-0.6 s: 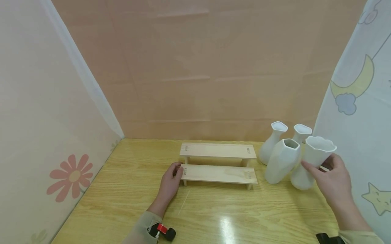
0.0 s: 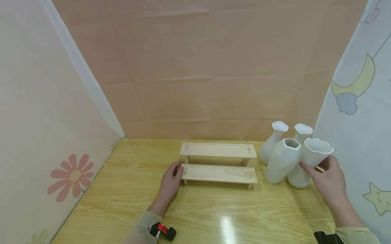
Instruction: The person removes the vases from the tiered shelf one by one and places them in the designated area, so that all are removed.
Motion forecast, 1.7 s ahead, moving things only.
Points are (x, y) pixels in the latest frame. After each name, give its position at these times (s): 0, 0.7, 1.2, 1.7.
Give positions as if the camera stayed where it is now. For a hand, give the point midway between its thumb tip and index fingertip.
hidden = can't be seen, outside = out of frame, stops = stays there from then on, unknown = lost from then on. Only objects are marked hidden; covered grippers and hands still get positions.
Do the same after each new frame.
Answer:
right hand: (315, 159) (315, 158) (312, 157) (328, 153)

